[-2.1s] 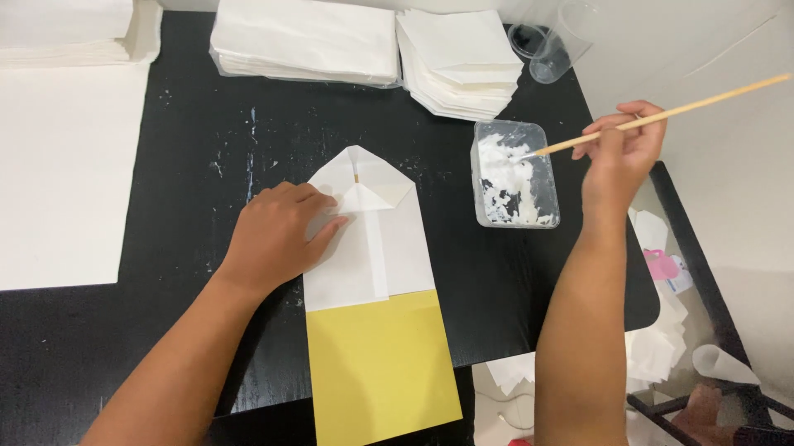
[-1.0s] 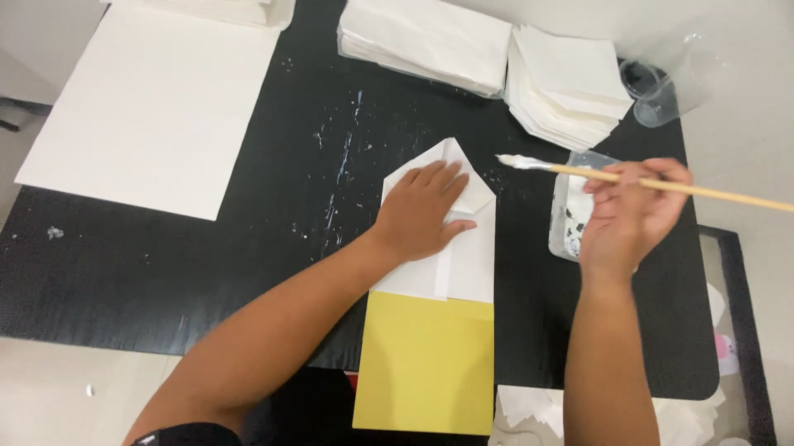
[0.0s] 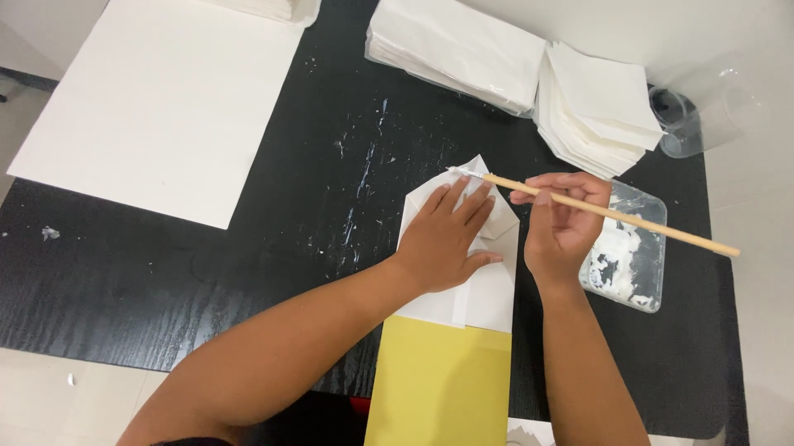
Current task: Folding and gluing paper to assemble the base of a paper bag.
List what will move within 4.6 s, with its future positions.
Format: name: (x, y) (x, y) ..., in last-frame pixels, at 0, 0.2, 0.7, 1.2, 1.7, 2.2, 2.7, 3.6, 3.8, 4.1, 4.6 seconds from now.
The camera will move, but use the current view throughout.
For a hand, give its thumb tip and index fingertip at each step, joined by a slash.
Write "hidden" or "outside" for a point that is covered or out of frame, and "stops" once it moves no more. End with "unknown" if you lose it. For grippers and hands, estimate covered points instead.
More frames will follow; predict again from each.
long wooden glue brush: (594, 209) (589, 214) (598, 214) (597, 215) (612, 198) (627, 208) (614, 215) (600, 212) (612, 216) stops
right hand: (543, 188)/(564, 184) (535, 194)/(556, 187) (546, 192)/(565, 184) (543, 194)/(560, 185) (559, 181)/(575, 177) (575, 184)/(590, 183) (563, 187)/(580, 182) (547, 191)/(562, 179) (561, 191)/(579, 182) stops

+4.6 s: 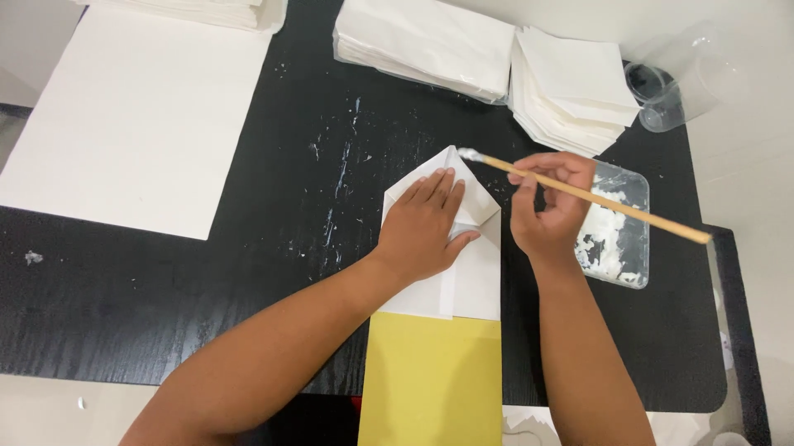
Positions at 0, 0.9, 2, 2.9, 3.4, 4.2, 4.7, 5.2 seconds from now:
long wooden glue brush: (586, 195) (579, 191) (601, 188) (667, 186) (646, 179) stops
left hand: (480, 234)/(460, 186) (478, 234)/(461, 185) (477, 234)/(460, 186) (482, 227)/(479, 185) (437, 200)/(435, 145) (437, 201)/(443, 139) (435, 200)/(445, 148) (435, 201)/(447, 158)
right hand: (530, 175)/(544, 159) (521, 178)/(533, 162) (543, 180)/(551, 158) (641, 184)/(686, 173) (636, 177)/(655, 176) (452, 202)/(470, 159) (456, 182)/(460, 170) (452, 183)/(455, 172)

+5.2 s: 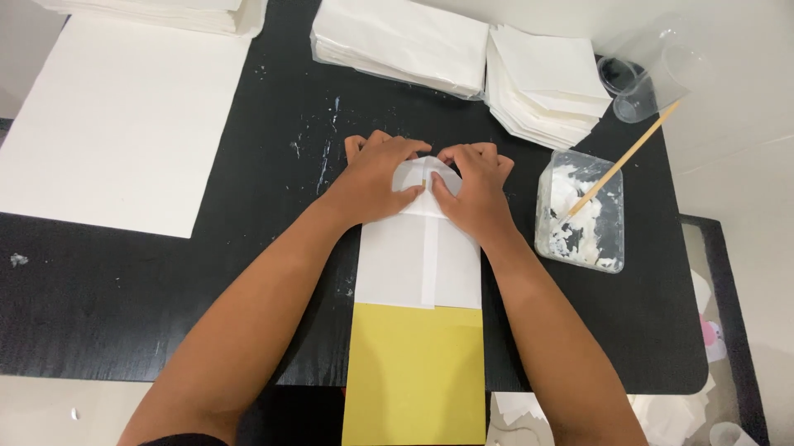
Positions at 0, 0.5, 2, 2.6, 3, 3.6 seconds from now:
left hand: (417, 193)/(427, 150) (415, 206)/(423, 180) (417, 207)/(405, 181) (414, 210)/(411, 182) (418, 210)/(416, 194) (418, 210)/(394, 170)
right hand: (434, 175)/(437, 164) (441, 200)/(433, 185) (457, 201)/(432, 191) (456, 207)/(433, 196) (453, 208)/(431, 197) (462, 196)/(444, 188)

